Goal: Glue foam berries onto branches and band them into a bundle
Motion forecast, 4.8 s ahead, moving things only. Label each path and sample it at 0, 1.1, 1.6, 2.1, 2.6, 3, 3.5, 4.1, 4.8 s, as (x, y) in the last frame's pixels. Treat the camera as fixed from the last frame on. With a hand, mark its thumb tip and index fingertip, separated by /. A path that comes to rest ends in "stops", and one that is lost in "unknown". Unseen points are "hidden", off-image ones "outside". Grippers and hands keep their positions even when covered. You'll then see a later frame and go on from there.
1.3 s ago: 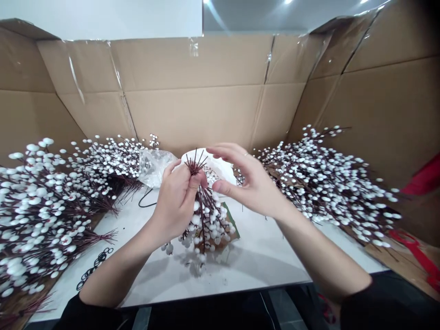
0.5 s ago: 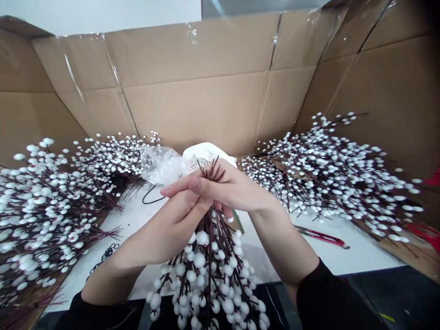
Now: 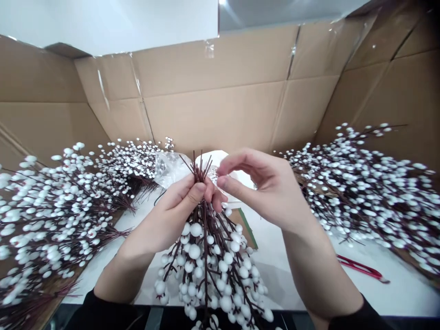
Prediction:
bundle of white berry branches: (208, 252) (191, 174) (194, 192) (200, 209) (201, 210) (201, 211) (201, 208) (200, 204) (199, 203)
left hand: (206, 181)/(212, 202) (195, 183)/(203, 194) (182, 165)/(194, 180) (184, 164)/(200, 173) (191, 170)/(214, 163) (192, 168)/(210, 173) (189, 162)/(202, 166) (184, 159)/(198, 162) (179, 155)/(188, 164)
right hand: (214, 183)/(216, 177) (208, 190)/(212, 196) (200, 177)/(204, 180) (201, 178)/(196, 177) (208, 180)/(203, 187) (212, 176)/(207, 182) (209, 177)/(204, 173) (218, 172)/(215, 178) (295, 139)/(290, 144)

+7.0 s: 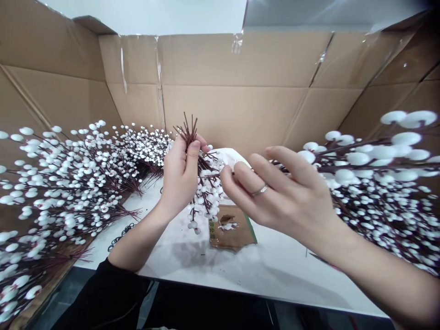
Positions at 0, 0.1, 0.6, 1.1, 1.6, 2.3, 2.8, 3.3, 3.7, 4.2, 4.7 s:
bundle of white berry branches: (205, 188) (205, 188) (206, 189) (202, 175) (202, 165) (201, 169) (204, 172) (215, 195) (212, 218) (222, 230) (225, 227)
small bunch of white berry branches: (344, 163) (343, 160) (334, 163) (329, 159) (316, 166) (314, 174) (314, 178) (281, 204) (255, 226) hidden hidden
left hand: (198, 139)/(208, 147) (199, 140)/(209, 148) (202, 142)/(212, 151) (184, 137)/(197, 143) (177, 139)/(191, 144) (168, 146)/(185, 151) (173, 150)/(189, 156) (202, 146)/(214, 159) (221, 153)/(233, 159) (225, 157)/(237, 161) (226, 158)/(228, 172)
right hand: (230, 171)/(225, 183) (229, 173)/(223, 179) (221, 179)/(218, 177) (217, 191)/(211, 182) (205, 203)/(200, 190) (205, 217)/(207, 214) (201, 228)/(199, 221) unknown

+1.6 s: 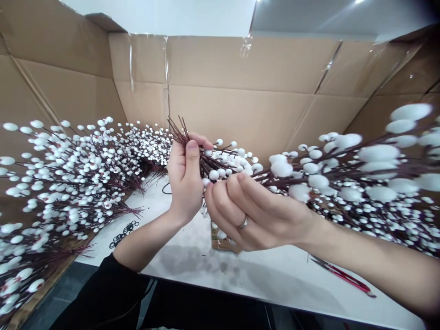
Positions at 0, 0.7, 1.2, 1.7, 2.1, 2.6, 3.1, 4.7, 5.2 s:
bundle of white berry branches: (214, 165) (215, 169) (219, 172) (229, 195) (223, 218) (232, 231) (237, 229) (247, 267) (249, 256)
small bunch of white berry branches: (333, 171) (332, 179) (333, 183) (298, 208) (270, 228) hidden hidden hidden hidden
left hand: (192, 138)/(205, 144) (184, 145)/(199, 151) (189, 149)/(204, 156) (218, 146)/(228, 160) (235, 154)/(246, 161) (237, 159)/(249, 163) (238, 160)/(239, 174) (261, 175)/(272, 205) unknown
right hand: (215, 204)/(210, 190) (216, 217)/(218, 214) (213, 228)/(210, 221) unknown

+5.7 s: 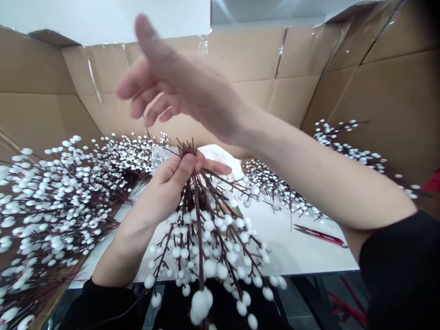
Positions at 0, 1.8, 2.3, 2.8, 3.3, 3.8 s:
bundle of white berry branches: (206, 229) (215, 184) (228, 208) (239, 245) (219, 258) (208, 223)
left hand: (204, 149)/(210, 172) (229, 184)/(221, 194) (217, 175)/(215, 184) (212, 170)/(216, 196) (203, 177)/(204, 194) (211, 151)/(207, 171)
right hand: (130, 48)/(127, 110) (198, 177)/(191, 175) (211, 184)/(205, 192) (207, 207)/(210, 227) (194, 207)/(203, 220) (197, 186)/(195, 189)

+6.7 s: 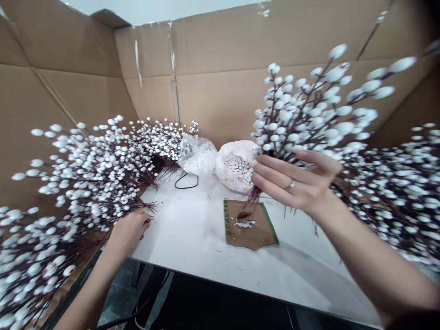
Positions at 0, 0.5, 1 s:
bundle of white berry branches: (299, 124) (307, 117) (310, 116)
right hand: (259, 173)/(256, 180) (257, 156)/(253, 164) (259, 157)/(254, 167)

